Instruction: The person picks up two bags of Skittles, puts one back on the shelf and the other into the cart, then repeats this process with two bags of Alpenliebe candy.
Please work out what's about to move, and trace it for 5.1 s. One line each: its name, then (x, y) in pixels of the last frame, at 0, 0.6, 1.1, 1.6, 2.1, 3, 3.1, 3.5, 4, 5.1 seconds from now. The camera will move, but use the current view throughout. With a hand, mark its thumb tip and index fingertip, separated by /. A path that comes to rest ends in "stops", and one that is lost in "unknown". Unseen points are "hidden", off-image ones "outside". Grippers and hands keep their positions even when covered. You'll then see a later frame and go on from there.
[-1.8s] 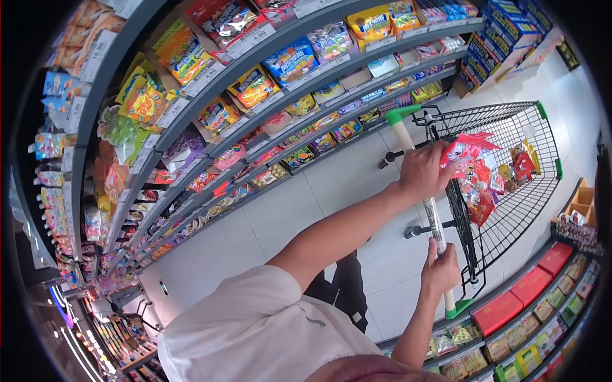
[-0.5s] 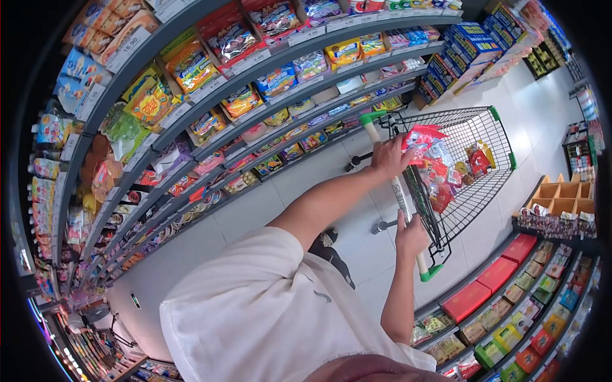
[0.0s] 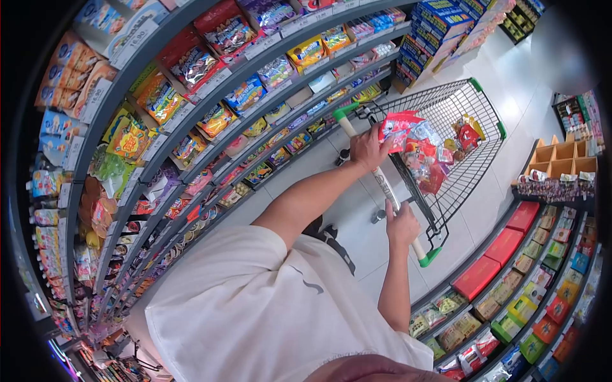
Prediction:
red Alpenliebe candy bag: (399, 131) (401, 123) (398, 116) (400, 117) (406, 127) (407, 124) (407, 124) (408, 123) (411, 130) (413, 134)
shopping cart with green trim: (435, 153) (436, 146) (456, 154) (463, 158) (466, 155) (467, 143) (468, 144) (461, 144) (457, 148) (456, 151)
left hand: (392, 138)/(380, 130) (396, 130)/(384, 123) (398, 122)/(381, 111) (403, 125)/(385, 114) (406, 134)/(391, 124) (405, 134)/(390, 123) (403, 131)/(389, 120) (405, 132)/(387, 123) (408, 140)/(391, 131) (412, 143)/(394, 135)
right hand: (388, 202)/(401, 215) (391, 195)/(403, 205) (400, 197)/(406, 198) (405, 198)/(409, 204) (406, 202)/(414, 207) (405, 205)/(412, 205) stops

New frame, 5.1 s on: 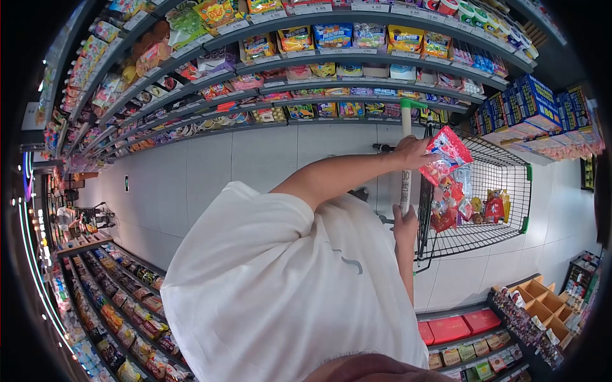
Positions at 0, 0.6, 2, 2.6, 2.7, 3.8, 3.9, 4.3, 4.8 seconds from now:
red Alpenliebe candy bag: (445, 155) (443, 156) (342, 153) (314, 158) (314, 159) (313, 167) (313, 168) (310, 171) (313, 174)
shopping cart with green trim: (471, 196) (470, 196) (448, 186) (438, 189) (435, 188) (426, 188) stops
left hand: (439, 159)/(429, 145) (437, 160)/(427, 147) (332, 150)/(339, 150) (298, 141)/(311, 149) (298, 142)/(311, 149) (302, 149)/(313, 155) (302, 151)/(312, 157) (298, 150)/(310, 160) (303, 152)/(314, 162)
right hand: (397, 205)/(400, 211) (396, 206)/(400, 212) (396, 200)/(410, 204) (391, 197)/(403, 206) stops

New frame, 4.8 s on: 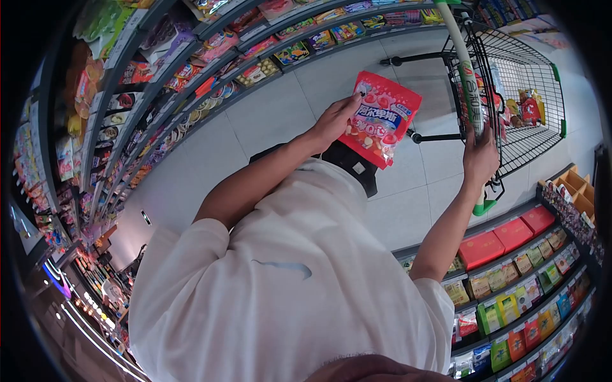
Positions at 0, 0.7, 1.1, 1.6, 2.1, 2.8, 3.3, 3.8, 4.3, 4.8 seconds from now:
red Alpenliebe candy bag: (380, 118) (391, 120) (393, 117) (399, 107) (406, 76) (462, 66) (480, 50) (487, 48) (493, 46) (502, 55)
shopping cart with green trim: (509, 103) (512, 107) (514, 106) (512, 100) (512, 85) (519, 83) (521, 77) (528, 75) (535, 79) (541, 84)
left hand: (357, 94)/(371, 103) (371, 95)/(383, 106) (375, 93)/(386, 103) (379, 83)/(392, 93) (384, 52)/(398, 64) (447, 46)/(451, 54) (464, 28)/(469, 36) (472, 27)/(477, 35) (481, 28)/(482, 34) (494, 37)/(492, 44)
right hand: (472, 125)/(485, 124) (470, 126)/(483, 126) (472, 126)/(482, 126) (472, 125)/(481, 126) (478, 126)/(486, 126) (482, 124)/(491, 122) (488, 123)/(495, 119) (498, 119)/(502, 114) (498, 119)/(498, 117) (504, 115)/(505, 116)

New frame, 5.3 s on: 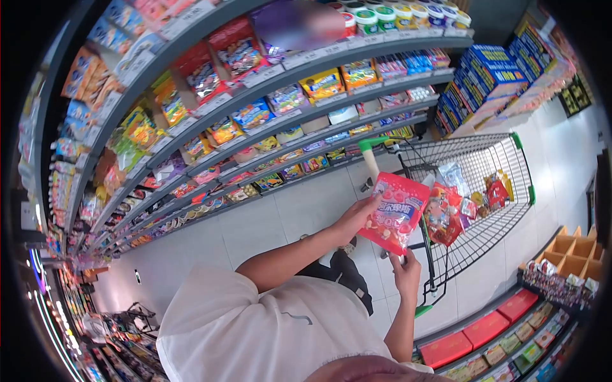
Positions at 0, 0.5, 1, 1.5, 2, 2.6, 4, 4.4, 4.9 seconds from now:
red Alpenliebe candy bag: (395, 212) (361, 213) (291, 212) (247, 209) (204, 207) (208, 216) (230, 296) (235, 304) (237, 307)
shopping cart with green trim: (462, 203) (462, 203) (454, 207) (452, 205) (430, 218) (411, 228) (365, 273) (368, 275) (368, 278)
left hand: (378, 195)/(388, 202) (339, 200)/(354, 202) (264, 204)/(284, 202) (226, 205)/(247, 198) (186, 200)/(202, 194) (184, 201)/(208, 201) (215, 288)/(228, 284) (217, 294)/(233, 292) (219, 297)/(235, 294)
right hand: (392, 256)/(398, 253) (394, 251)/(391, 256) (389, 247)/(391, 252) (386, 249)/(403, 243) (369, 259)/(386, 256) (341, 267)/(358, 265) (289, 304)/(302, 300) stops

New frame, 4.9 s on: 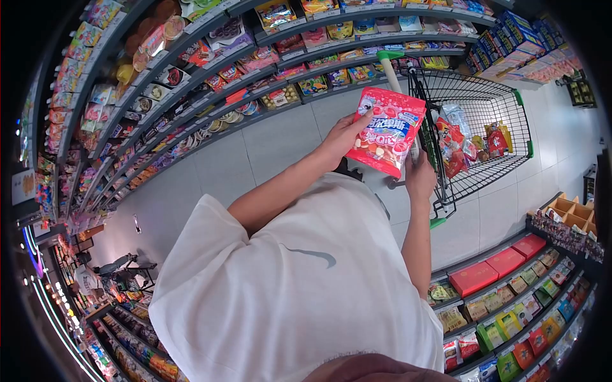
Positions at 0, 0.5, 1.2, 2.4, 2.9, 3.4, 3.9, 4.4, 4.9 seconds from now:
red Alpenliebe candy bag: (386, 131) (391, 136) (394, 136) (397, 114) (407, 126) (424, 121) (423, 105) (434, 95) (437, 95)
left hand: (370, 112)/(377, 118) (377, 120)/(382, 125) (382, 118)/(387, 125) (393, 114)/(391, 109) (401, 134)/(396, 111) (411, 124)/(407, 115) (407, 96)/(408, 96) (423, 89)/(423, 87) (435, 92)/(429, 88)
right hand: (409, 157)/(419, 152) (410, 158)/(420, 153) (410, 157)/(419, 151) (412, 156)/(423, 147) (413, 137)/(411, 126) (427, 130)/(428, 125) (440, 115)/(428, 109) (468, 129)/(458, 127) (462, 150)/(467, 155)

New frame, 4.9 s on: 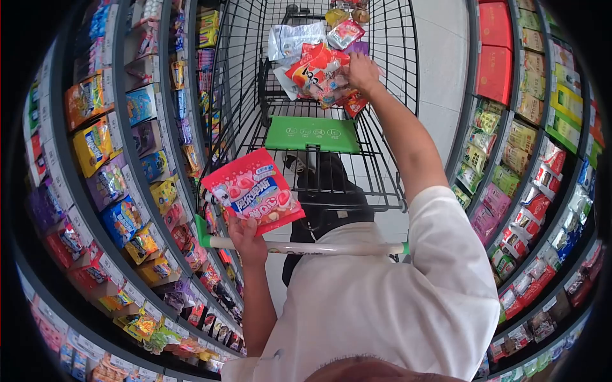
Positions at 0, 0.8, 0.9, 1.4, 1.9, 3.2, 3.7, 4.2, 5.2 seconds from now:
red Alpenliebe candy bag: (252, 192) (261, 193) (262, 193) (258, 191) (260, 190) (264, 181) (264, 181) (263, 183) (218, 218)
orange-red snack bag with black lettering: (320, 74) (280, 93) (286, 79) (288, 79) (288, 79) (288, 79) (288, 79) (288, 79) hidden
small pale pink pouch: (361, 70) (361, 70) (361, 70) (364, 69) (342, 40) (294, 54) (294, 54) (294, 54) hidden
red snack bag with clear window: (355, 101) (355, 101) (355, 101) (355, 101) (355, 101) (351, 99) (349, 100) (354, 102) (246, 319)
left hand: (250, 218)/(242, 202) (259, 219)/(245, 198) (259, 218)/(245, 197) (256, 218)/(242, 197) (257, 216)/(242, 194) (263, 211)/(254, 192) (264, 211)/(255, 192) (263, 211)/(255, 194) (220, 243)/(224, 218)
right hand: (342, 69)/(353, 59) (295, 100)/(296, 92) (295, 90)/(299, 83) (339, 75)/(351, 83) (313, 77)/(331, 62) (358, 97)/(361, 89) (353, 102)/(358, 96) (349, 105)/(349, 96) (266, 270)/(230, 223)

